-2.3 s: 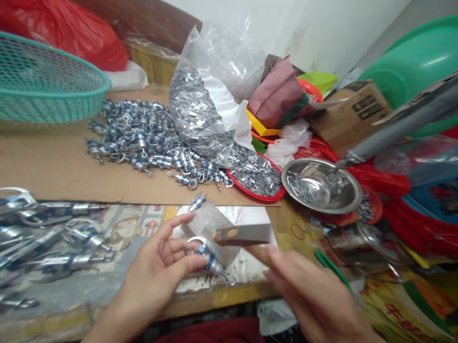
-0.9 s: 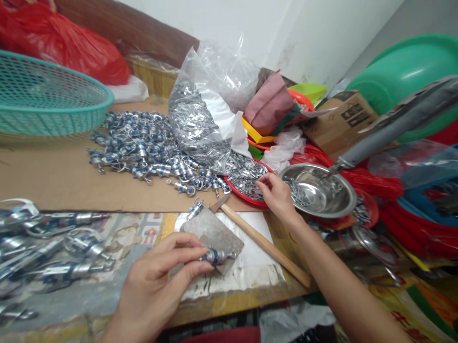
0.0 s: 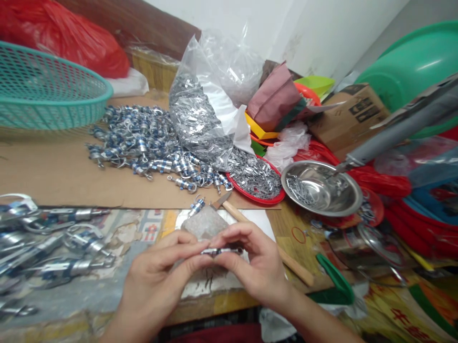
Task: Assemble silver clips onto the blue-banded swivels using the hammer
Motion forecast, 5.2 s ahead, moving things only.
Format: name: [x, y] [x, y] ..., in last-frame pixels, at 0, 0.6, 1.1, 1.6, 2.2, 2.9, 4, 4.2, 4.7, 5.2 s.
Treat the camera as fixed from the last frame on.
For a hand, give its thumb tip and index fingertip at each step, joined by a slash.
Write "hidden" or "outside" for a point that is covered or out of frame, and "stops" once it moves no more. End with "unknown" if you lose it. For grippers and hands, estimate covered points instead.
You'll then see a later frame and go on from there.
wooden-handled hammer: [258, 234] [258, 234] [258, 234] [258, 234] [258, 234] [272, 240] stops
blue-banded silver swivel: [215, 252] [206, 254] [211, 270] [209, 263] [205, 260] [209, 264] hidden hidden hidden hidden
blue-banded silver swivel: [198, 206] [198, 206] [198, 206] [198, 206] [198, 206] [198, 206] [198, 206] [198, 202] [186, 188] [200, 246]
left hand: [205, 252]/[216, 250] [207, 258]/[208, 240] [209, 259]/[198, 229] [208, 259]/[193, 224] [208, 261]/[194, 226] [208, 259]/[194, 224] [152, 212]/[153, 195] [207, 196]/[206, 189] [191, 189]/[189, 174] [206, 249]/[200, 241]
right hand: [213, 258]/[220, 243] [218, 268]/[205, 264] [259, 185]/[259, 182] [237, 215]/[230, 209] [230, 268]/[205, 256] [285, 268]/[274, 238] [265, 200]/[260, 195] [251, 189]/[253, 184] [257, 178]/[257, 187] [220, 236]/[209, 243]

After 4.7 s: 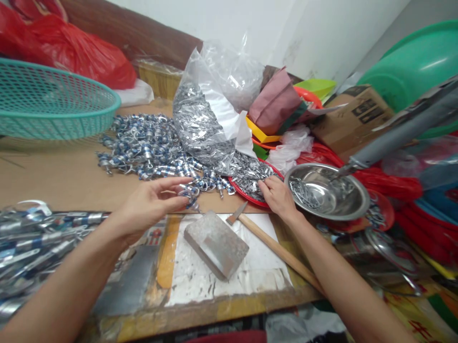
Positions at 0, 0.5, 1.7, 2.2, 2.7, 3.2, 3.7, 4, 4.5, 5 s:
blue-banded silver swivel: [189, 192] [202, 250] [208, 258] [206, 265] [212, 270] [210, 267] stops
left hand: [193, 193]/[192, 179] [208, 253]/[203, 245] [192, 258]/[205, 258] [200, 253]/[202, 244] [209, 256]/[195, 225] [206, 256]/[188, 221] stops
right hand: [259, 181]/[260, 191] [222, 240]/[212, 247] [223, 276]/[207, 274] [214, 280]/[207, 271] [255, 185]/[252, 182] [229, 236]/[221, 230] [210, 254]/[207, 260] [212, 254]/[207, 259] [211, 254]/[204, 260] [211, 245]/[194, 246]

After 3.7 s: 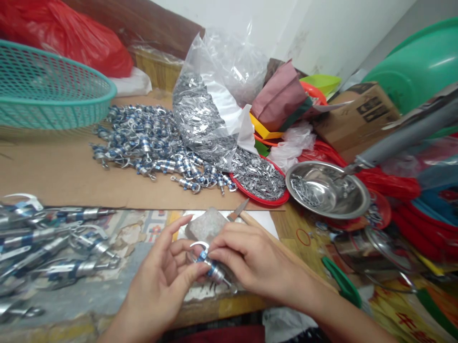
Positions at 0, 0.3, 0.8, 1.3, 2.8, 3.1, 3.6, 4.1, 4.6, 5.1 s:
wooden-handled hammer: [277, 244] [277, 244] [277, 244] [277, 244] [271, 260] [266, 234] stops
blue-banded silver swivel: [212, 266] [211, 266] [212, 268] [211, 267] [214, 269] [218, 266] [221, 262] [213, 257] [218, 264] [221, 265]
left hand: [209, 257]/[191, 218] [209, 255]/[191, 219] [209, 257]/[191, 219] [208, 258]/[190, 219] [209, 257]/[191, 219] [207, 259]/[211, 263] [212, 263]/[220, 263] [214, 263]/[223, 244] [215, 270]/[235, 259] [214, 252]/[217, 245]
right hand: [213, 252]/[210, 259] [215, 253]/[209, 258] [214, 252]/[207, 259] [213, 244]/[196, 245] [270, 262]/[249, 236] [251, 205]/[244, 203] [262, 182]/[258, 182] [222, 260]/[215, 271] [228, 265]/[217, 277] [246, 300]/[220, 283]

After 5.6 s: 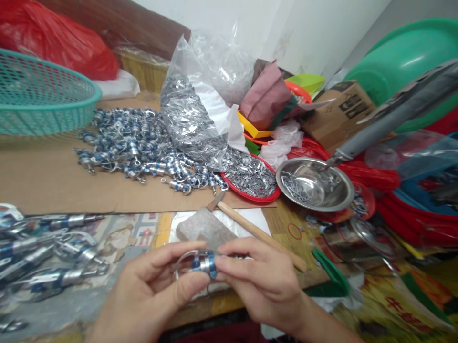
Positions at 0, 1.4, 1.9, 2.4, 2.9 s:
left hand: [207, 267]/[209, 248] [200, 256]/[190, 225] [196, 260]/[207, 250] [197, 259]/[209, 251] [200, 258]/[212, 257]
right hand: [222, 278]/[210, 273] [210, 255]/[200, 256] [210, 278]/[207, 278] [206, 295]/[205, 297] [245, 223]/[241, 215]

